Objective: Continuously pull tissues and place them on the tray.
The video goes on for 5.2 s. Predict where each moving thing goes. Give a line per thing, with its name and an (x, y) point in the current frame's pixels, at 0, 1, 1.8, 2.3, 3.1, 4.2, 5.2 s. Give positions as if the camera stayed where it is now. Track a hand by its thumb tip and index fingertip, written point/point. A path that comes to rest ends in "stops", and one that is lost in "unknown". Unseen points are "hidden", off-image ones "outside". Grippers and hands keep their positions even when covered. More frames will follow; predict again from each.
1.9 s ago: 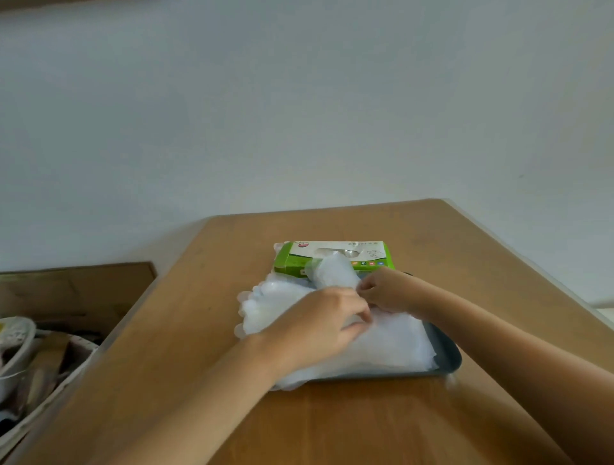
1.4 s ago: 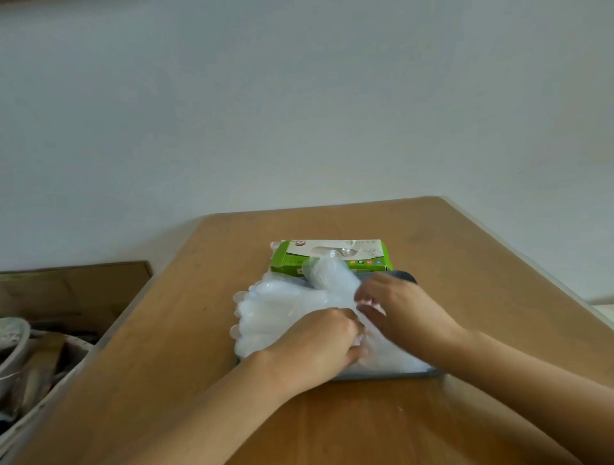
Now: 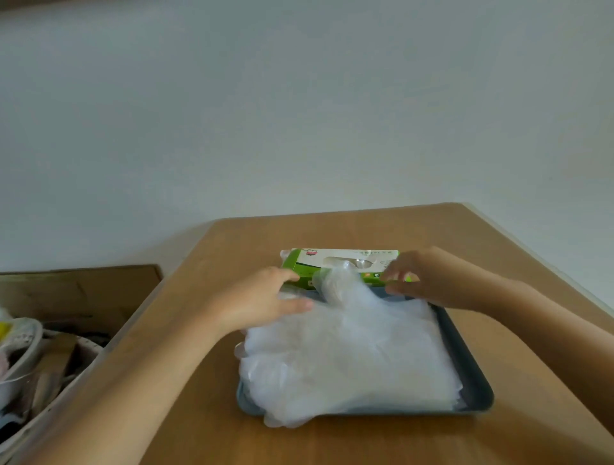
clear disposable plastic glove: hidden (355, 225) (350, 305) (334, 312) (357, 345) (343, 339) (347, 341)
left hand: (317, 303)/(309, 277) (328, 266)/(321, 259) (338, 234)/(333, 256) (323, 232)/(312, 268) (351, 303)/(352, 291) (359, 358)/(340, 307) (319, 271)/(319, 250)
right hand: (384, 287)/(379, 282) (362, 186)/(360, 191) (413, 283)/(372, 251) (366, 273)/(358, 284) (399, 319)/(384, 318) (351, 363)/(342, 316) (353, 265)/(331, 260)

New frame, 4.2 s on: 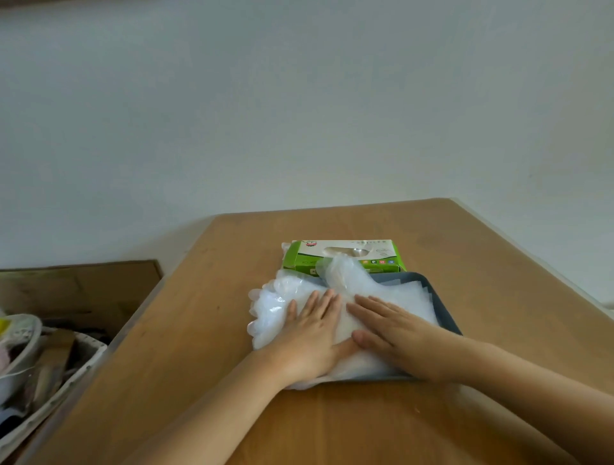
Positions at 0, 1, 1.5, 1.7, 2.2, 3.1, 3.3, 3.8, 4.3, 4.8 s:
clear disposable plastic glove: hidden hidden hidden hidden hidden (343, 230) (345, 237) (345, 235) (357, 231) (358, 232)
left hand: (359, 337)/(341, 293) (319, 261)/(318, 241) (322, 262)/(318, 240) (322, 261)/(318, 241) (323, 261)/(318, 241) (323, 260)/(319, 240) (323, 260)/(318, 241) (323, 260)/(319, 241) (359, 238)/(353, 227) (357, 224)/(353, 218)
right hand: (354, 337)/(343, 299) (351, 255)/(330, 251) (341, 254)/(340, 255) (339, 249)/(341, 248) (337, 254)/(336, 253) (336, 237)/(349, 204) (369, 225)/(358, 225) (351, 230)/(358, 239) (351, 230)/(354, 232) (353, 230)/(363, 230)

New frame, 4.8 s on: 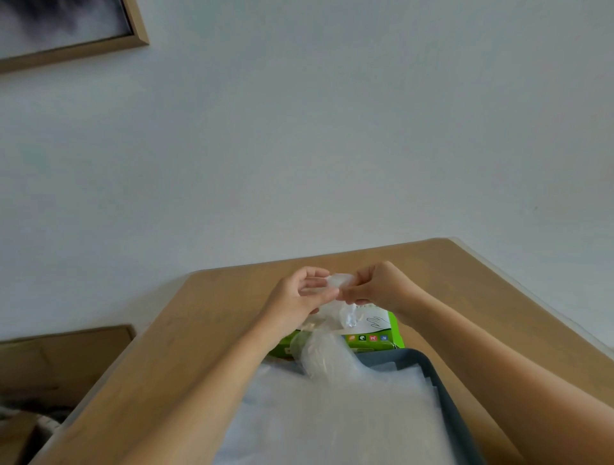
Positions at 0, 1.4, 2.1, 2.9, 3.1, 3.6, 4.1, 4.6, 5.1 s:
clear disposable plastic glove: (339, 299) (393, 361) (324, 406) (325, 434) (330, 432) (333, 426) (327, 445) (324, 440) (324, 440)
clear disposable plastic glove: hidden hidden hidden (311, 311) (311, 311) (311, 311) (311, 311) (305, 311) (316, 292)
left hand: (336, 289)/(331, 281) (339, 304)/(349, 258) (276, 381)/(301, 360) (231, 409)/(239, 410) (263, 355)/(271, 343) outside/(349, 397) outside/(270, 378) (285, 328)/(290, 309) (272, 343)/(298, 328)
right hand: (333, 296)/(344, 297) (330, 275)/(336, 295) (287, 343)/(293, 358) (366, 391)/(353, 368) (364, 391)/(350, 370) (376, 369)/(355, 346) outside/(336, 413) (317, 325)/(288, 301) (307, 262)/(311, 262)

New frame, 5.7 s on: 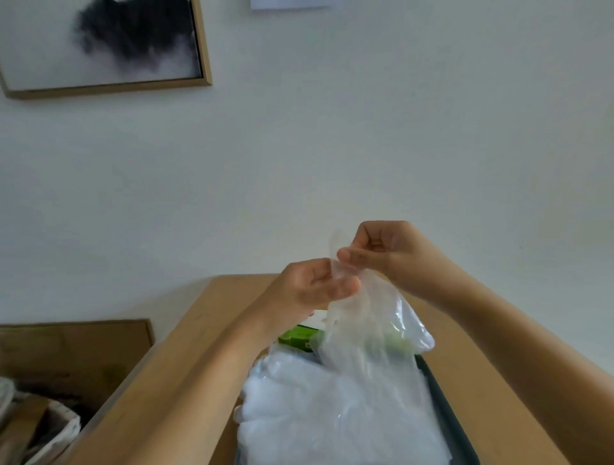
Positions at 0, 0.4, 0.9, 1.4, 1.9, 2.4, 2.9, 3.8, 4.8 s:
clear disposable plastic glove: (374, 321) (354, 327) (337, 345) (384, 412) (350, 384) (331, 338) (343, 419) (347, 411) (338, 404)
left hand: (369, 280)/(363, 275) (335, 294)/(340, 309) (311, 344)/(306, 339) (312, 359)/(342, 309) (291, 341)/(291, 342) (293, 341)/(277, 340) (310, 436)/(309, 440) (372, 442)/(344, 371) (325, 335)/(322, 308)
right hand: (334, 252)/(353, 264) (381, 290)/(409, 315) (340, 311)/(340, 312) (342, 397)/(265, 384) (358, 337)/(343, 337) (377, 332)/(380, 330) (390, 432)/(386, 433) (377, 456)/(351, 389) (336, 334)/(323, 327)

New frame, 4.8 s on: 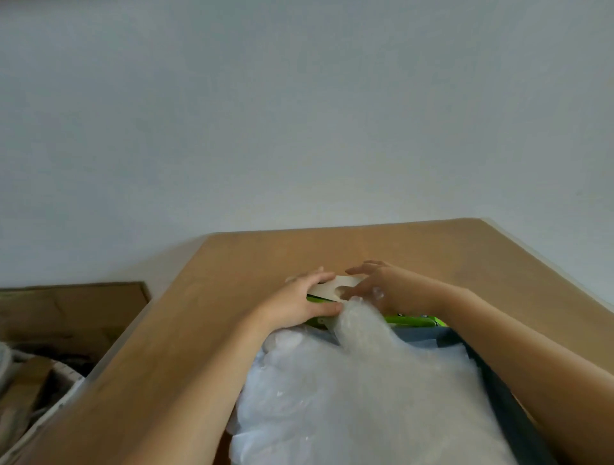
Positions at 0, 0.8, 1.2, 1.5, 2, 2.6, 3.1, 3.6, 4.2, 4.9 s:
clear disposable plastic glove: hidden hidden hidden (365, 285) (360, 277) (386, 279) (377, 277) (468, 209) (519, 377) (394, 381)
clear disposable plastic glove: hidden hidden hidden hidden hidden hidden hidden (480, 231) (567, 393) (401, 402)
left hand: (343, 306)/(337, 271) (343, 307)/(336, 271) (343, 309)/(336, 273) (344, 311)/(336, 274) (344, 307)/(337, 278) (341, 309)/(332, 272) (344, 310)/(334, 275) (342, 304)/(332, 270) (505, 316)/(492, 313) (359, 335)/(367, 312)
right hand: (356, 304)/(339, 295) (355, 295)/(345, 295) (358, 287)/(358, 290) (376, 262)/(374, 270) (381, 274)/(380, 279) (386, 257)/(383, 238) (387, 253)/(381, 253) (490, 134)/(486, 144) (442, 241)/(451, 262) (434, 340)/(440, 245)

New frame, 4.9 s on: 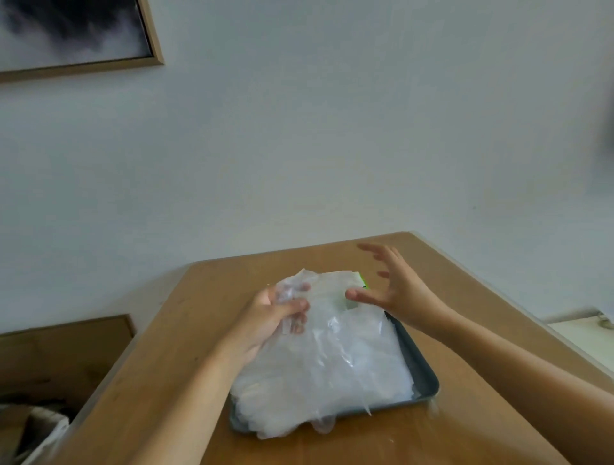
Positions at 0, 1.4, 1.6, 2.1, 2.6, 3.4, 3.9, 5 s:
clear disposable plastic glove: (331, 331) (316, 337) (314, 334) (314, 351) (322, 359) (318, 359) (322, 358) (314, 361)
clear disposable plastic glove: (341, 350) (477, 456) stops
left hand: (308, 305)/(312, 291) (268, 299)/(267, 297) (250, 287)/(252, 285) (281, 287)/(276, 276) (263, 365)/(299, 320) (369, 420)/(359, 373) (352, 384)/(348, 342) (346, 341)/(352, 314)
right hand: (343, 294)/(352, 245) (351, 280)/(337, 280) (357, 285)/(337, 271) (343, 317)/(334, 305) (345, 317)/(335, 303) (351, 332)/(336, 318) (334, 319)/(301, 310) (336, 389)/(317, 344)

